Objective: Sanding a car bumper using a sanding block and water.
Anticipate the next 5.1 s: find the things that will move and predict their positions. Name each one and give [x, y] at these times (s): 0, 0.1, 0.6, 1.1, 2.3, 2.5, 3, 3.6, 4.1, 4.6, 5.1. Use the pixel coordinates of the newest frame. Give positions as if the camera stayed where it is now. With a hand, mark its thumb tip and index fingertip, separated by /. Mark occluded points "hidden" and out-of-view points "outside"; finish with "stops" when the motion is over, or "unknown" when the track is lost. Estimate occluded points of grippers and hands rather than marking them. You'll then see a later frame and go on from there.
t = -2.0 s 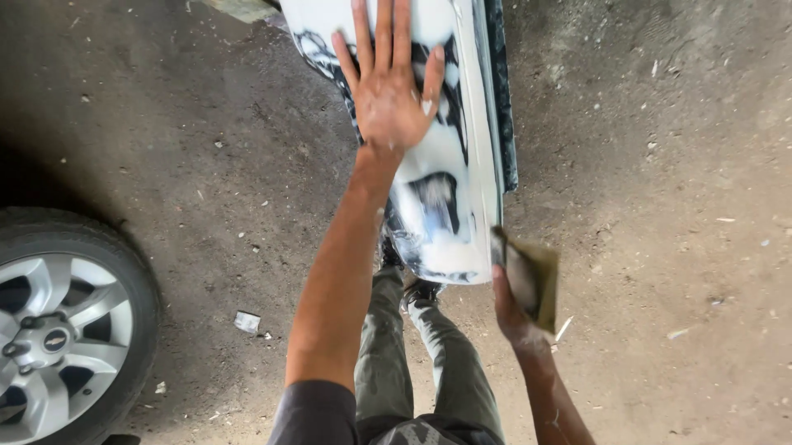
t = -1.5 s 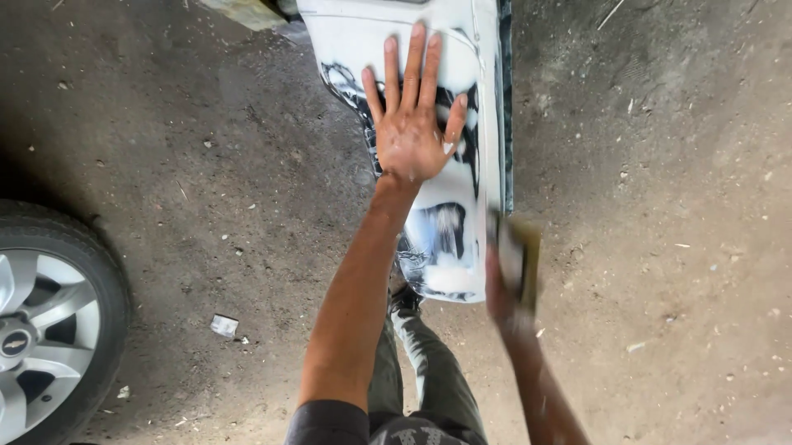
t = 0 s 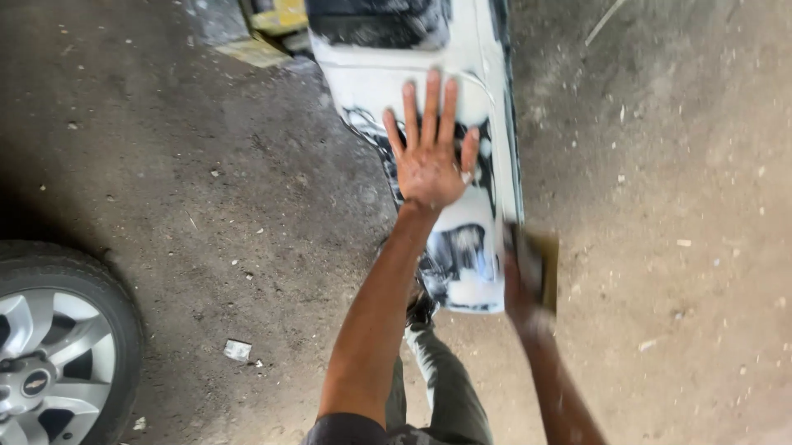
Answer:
sanding block with yellow sandpaper: [532, 269] [535, 194] [541, 220] [545, 284] [532, 284] [530, 314] [528, 280] [523, 324] [525, 300] [526, 362] [537, 263]
left hand: [474, 131]/[453, 81] [477, 133]/[460, 83] [490, 161]/[466, 122] [496, 235]/[479, 205] [497, 247]/[478, 212] [497, 245]/[479, 207] [498, 246]/[480, 211] [498, 253]/[479, 220] [501, 259]/[497, 223] [510, 260]/[506, 224] [496, 244]/[488, 209]
right hand: [508, 244]/[517, 229] [510, 207]/[518, 196] [508, 253]/[511, 242] [512, 288]/[513, 271] [512, 293]/[519, 279] [518, 300]/[517, 288] [516, 291]/[517, 277] [511, 297]/[522, 280] [507, 316]/[516, 306] [516, 360]/[533, 338] [514, 285]/[535, 273]

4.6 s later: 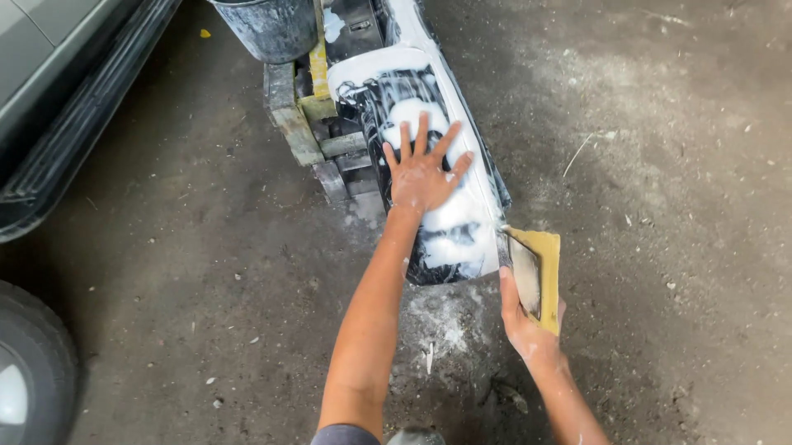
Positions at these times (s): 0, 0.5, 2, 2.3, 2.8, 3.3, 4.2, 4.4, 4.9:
sanding block with yellow sandpaper: [530, 277] [498, 147] [518, 208] [514, 178] [541, 294] [555, 328] [537, 268] [540, 276] [499, 137]
left hand: [472, 155]/[458, 120] [457, 151]/[441, 120] [459, 150]/[447, 119] [459, 149]/[446, 115] [464, 149]/[448, 115] [464, 150]/[448, 118] [464, 151]/[447, 119] [464, 148]/[446, 116] [448, 138]/[434, 111]
right hand: [506, 255]/[524, 230] [487, 188]/[514, 189] [494, 224]/[505, 224] [489, 211]/[513, 211] [504, 276]/[525, 253] [526, 313]/[531, 296] [506, 265]/[512, 252] [502, 260]/[518, 241] [484, 168]/[501, 165]

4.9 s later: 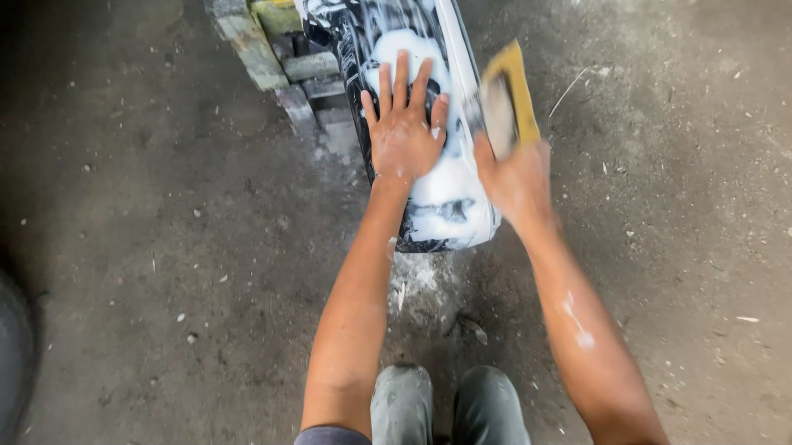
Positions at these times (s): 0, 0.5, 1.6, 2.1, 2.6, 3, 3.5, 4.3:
sanding block with yellow sandpaper: [502, 104] [487, 79] [514, 86] [502, 15] outside outside outside outside
left hand: [442, 96]/[427, 56] [439, 96]/[431, 59] [438, 33]/[425, 13] outside outside outside outside outside
right hand: [482, 141]/[499, 137] [470, 111]/[481, 116] [477, 92]/[486, 81] [462, 12]/[469, 6] outside outside outside outside

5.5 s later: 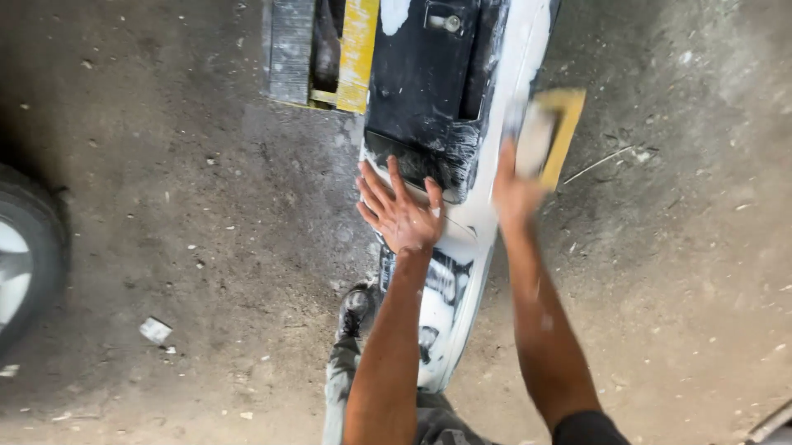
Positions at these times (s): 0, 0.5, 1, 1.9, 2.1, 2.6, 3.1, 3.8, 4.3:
sanding block with yellow sandpaper: [543, 138] [564, 100] [554, 88] [554, 60] [508, 205] [509, 191] [521, 151] [512, 196] [512, 220]
right hand: [508, 142]/[536, 128] [518, 121]/[540, 117] [515, 109]/[528, 111] [519, 96]/[522, 110] [495, 189]/[509, 176] [499, 169]/[511, 160] [502, 163]/[506, 161] [500, 172]/[504, 166] [492, 198]/[507, 189]

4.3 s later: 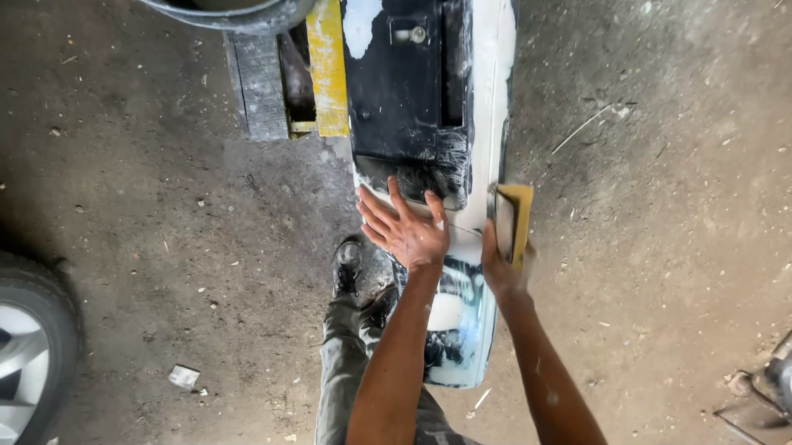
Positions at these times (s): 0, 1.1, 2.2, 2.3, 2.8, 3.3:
sanding block with yellow sandpaper: [511, 224] [514, 303] [425, 229] [371, 146] outside outside
left hand: [428, 195]/[386, 179] [486, 200]/[513, 157] [396, 189]/[406, 178] [343, 106]/[352, 95] outside outside
right hand: [487, 207]/[500, 194] [491, 286]/[507, 283] [397, 215]/[424, 207] [340, 147]/[368, 134] outside outside

